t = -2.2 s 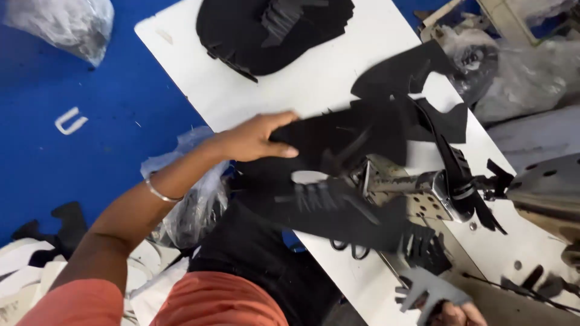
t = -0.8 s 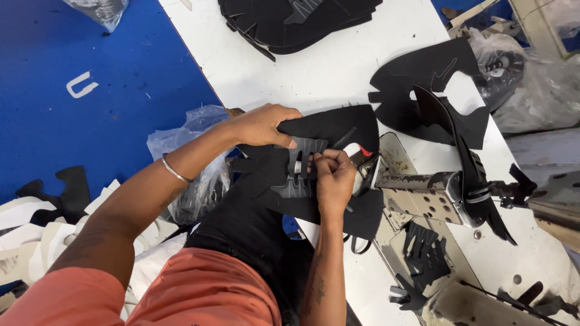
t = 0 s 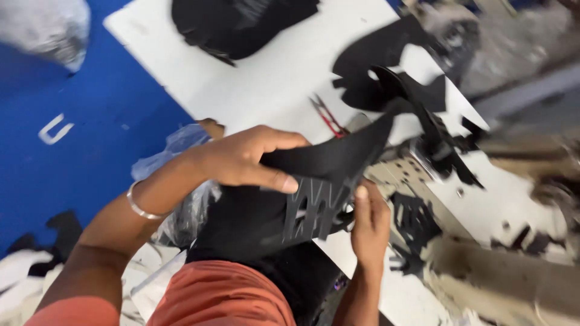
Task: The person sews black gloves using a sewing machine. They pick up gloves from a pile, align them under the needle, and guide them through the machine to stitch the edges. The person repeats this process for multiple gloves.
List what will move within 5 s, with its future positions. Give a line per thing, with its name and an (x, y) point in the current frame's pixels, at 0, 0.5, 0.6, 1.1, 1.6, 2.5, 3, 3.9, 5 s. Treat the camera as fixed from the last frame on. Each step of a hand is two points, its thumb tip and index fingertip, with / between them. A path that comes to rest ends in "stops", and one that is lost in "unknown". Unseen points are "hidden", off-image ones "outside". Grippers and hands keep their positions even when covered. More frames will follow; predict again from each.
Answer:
black fabric shoe upper: (299, 186) (371, 237) (368, 235) (360, 229) (370, 219) (373, 160) (377, 159) (397, 154) (400, 146)
grey pronged overlay piece: (317, 199) (372, 249) (369, 247) (360, 240) (368, 229) (397, 160) (400, 158) hidden (413, 148)
left hand: (296, 187)/(316, 161) (359, 237)/(379, 213) (357, 236)/(377, 213) (352, 229)/(358, 207) (380, 217)/(389, 216) (404, 150)/(409, 152) (411, 148)/(413, 146) (420, 174)/(419, 164) (412, 178)/(425, 169)
right hand: (365, 192)/(366, 184) (376, 263)/(379, 257) (375, 261)/(377, 255) (363, 250)/(367, 248) (368, 236)/(374, 232) (405, 167)/(420, 168) (412, 168)/(428, 177) (414, 180)/(418, 173) (429, 182)/(435, 172)

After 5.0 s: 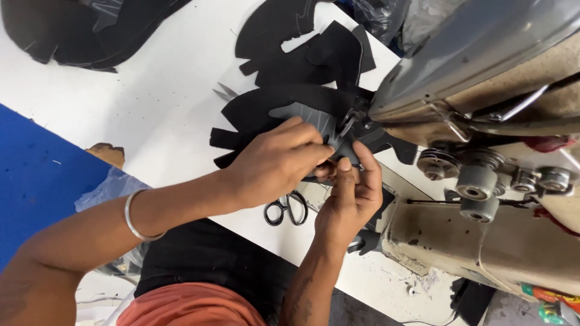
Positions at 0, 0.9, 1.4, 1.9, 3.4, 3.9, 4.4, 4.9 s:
black fabric shoe upper: (299, 127) (297, 133) (299, 132) (302, 124) (316, 134) (323, 136) (327, 137) (320, 135)
grey pronged overlay piece: (315, 125) (316, 131) (320, 133) (319, 126) (328, 153) (329, 156) (332, 160) (314, 145)
black shoe upper with two grey overlays: (335, 56) (335, 56) (335, 56) (335, 56) (335, 56) (335, 56) (335, 56) (269, 15)
left hand: (318, 163)/(329, 150) (323, 145)/(328, 113) (330, 123)/(332, 108) (334, 122)/(342, 110) (324, 136)/(329, 121) (325, 143)/(332, 130) (326, 147)/(333, 131) (282, 84)/(272, 33)
right hand: (344, 161)/(354, 144) (330, 154)/(350, 139) (340, 144)/(362, 132) (338, 143)/(359, 130) unknown

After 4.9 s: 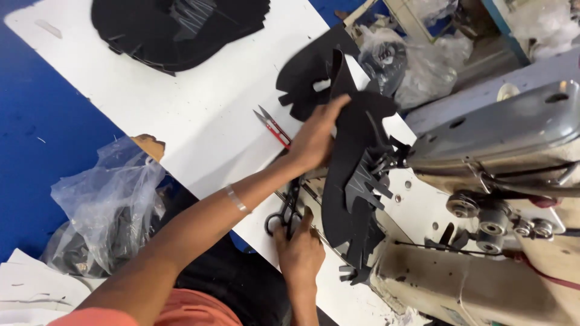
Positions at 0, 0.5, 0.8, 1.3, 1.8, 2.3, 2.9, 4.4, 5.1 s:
black fabric shoe upper: (353, 172) (353, 172) (353, 172) (337, 194) (355, 193) (350, 184) (356, 183) stops
grey pronged overlay piece: (367, 177) (367, 177) (367, 177) (350, 187) (387, 185) (377, 180) stops
black shoe upper with two grey overlays: (343, 81) (330, 64) (332, 61) (360, 104) stops
black-handled scissors: (292, 201) (305, 203) (317, 186) (328, 213) stops
left hand: (334, 129)/(340, 93) (316, 133)/(319, 107) (313, 126)/(316, 103) (364, 153)/(390, 116) (364, 186)/(364, 170) (360, 174)/(367, 161) (364, 177)/(370, 156) (372, 197)/(373, 154) (367, 193)/(372, 154)
right hand: (279, 226)/(309, 207) (301, 238)/(294, 220) (301, 210)/(309, 192) (358, 258)/(354, 241) (405, 211)/(419, 205) (372, 196)/(379, 182) (389, 207)/(395, 198) (385, 194)/(381, 199) (384, 190)/(382, 199)

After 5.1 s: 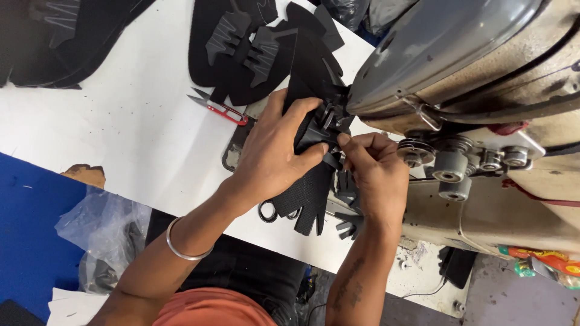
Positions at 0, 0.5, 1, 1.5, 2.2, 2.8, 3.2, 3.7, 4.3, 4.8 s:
black fabric shoe upper: (313, 136) (312, 137) (312, 135) (308, 135) (307, 131) (306, 133) (296, 122) (298, 118) (312, 144) (317, 142)
grey pronged overlay piece: (322, 136) (324, 139) (326, 142) (319, 137) (316, 135) (314, 136) (313, 120) (315, 116) (312, 143) (313, 141)
left hand: (323, 149)/(315, 100) (322, 142)/(318, 106) (329, 137)/(321, 104) (315, 138)/(317, 98) (321, 137)/(318, 98) (312, 128)/(324, 92) (323, 111)/(341, 99) (329, 109)/(347, 105) (307, 134)/(311, 111) (308, 128)/(313, 105)
right hand: (347, 137)/(348, 148) (346, 139)/(343, 145) (351, 144)/(344, 150) (340, 138)/(338, 142) (339, 135)/(356, 113) (327, 141)/(333, 123) (319, 133)/(352, 118) (321, 130)/(358, 117) (341, 180)/(372, 153) (347, 178)/(385, 150)

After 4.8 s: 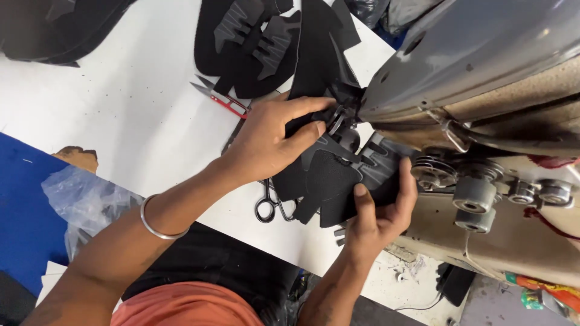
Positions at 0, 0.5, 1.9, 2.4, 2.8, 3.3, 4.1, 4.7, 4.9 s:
black fabric shoe upper: (331, 145) (330, 144) (312, 121) (328, 130) (324, 132) (324, 136) (335, 137) stops
grey pronged overlay piece: (326, 143) (328, 139) (332, 136) (335, 131) (334, 132) (333, 139) (348, 143) stops
left hand: (323, 129)/(331, 104) (323, 120)/(331, 98) (322, 133)/(318, 124) (319, 134)/(323, 111) (320, 138)/(325, 106) (318, 141)/(324, 109) (331, 140)/(338, 113) stops
right hand: (359, 187)/(405, 161) (366, 180)/(399, 146) (343, 157)/(351, 136) (312, 173)/(336, 147) (341, 151)/(354, 151) (354, 150)/(356, 149) (364, 148)/(359, 151) (359, 144)/(358, 154) (361, 143)/(359, 152)

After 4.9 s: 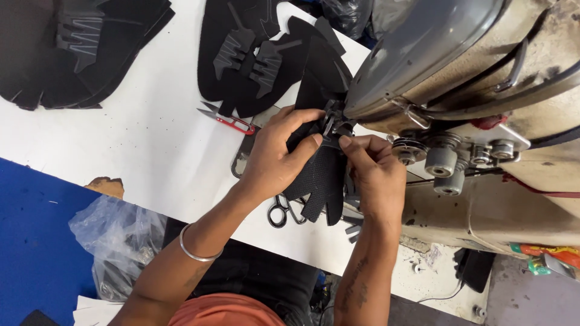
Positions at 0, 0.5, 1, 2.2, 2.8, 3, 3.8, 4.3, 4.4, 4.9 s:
black fabric shoe upper: (320, 136) (322, 137) (324, 139) (307, 140) (298, 132) (297, 133) (321, 148) (321, 141) stops
grey pronged overlay piece: (331, 138) (324, 137) (324, 134) (318, 129) (323, 121) (323, 122) (322, 124) (322, 121) (319, 119) (314, 101)
left hand: (320, 138)/(321, 115) (329, 148)/(321, 118) (330, 144)/(324, 117) (311, 138)/(324, 104) (315, 122)/(341, 106) (314, 124)/(339, 101) (311, 132)/(318, 106) (306, 125)/(313, 100) (305, 125)/(312, 99) (312, 134)/(312, 121)
right hand: (347, 138)/(346, 147) (349, 145)/(344, 149) (360, 165)/(363, 151) (325, 148)/(332, 128) (318, 137)/(347, 122) (317, 138)/(346, 123) (345, 186)/(387, 152) (348, 176)/(381, 143) (347, 176)/(381, 144) (378, 147)/(400, 135)

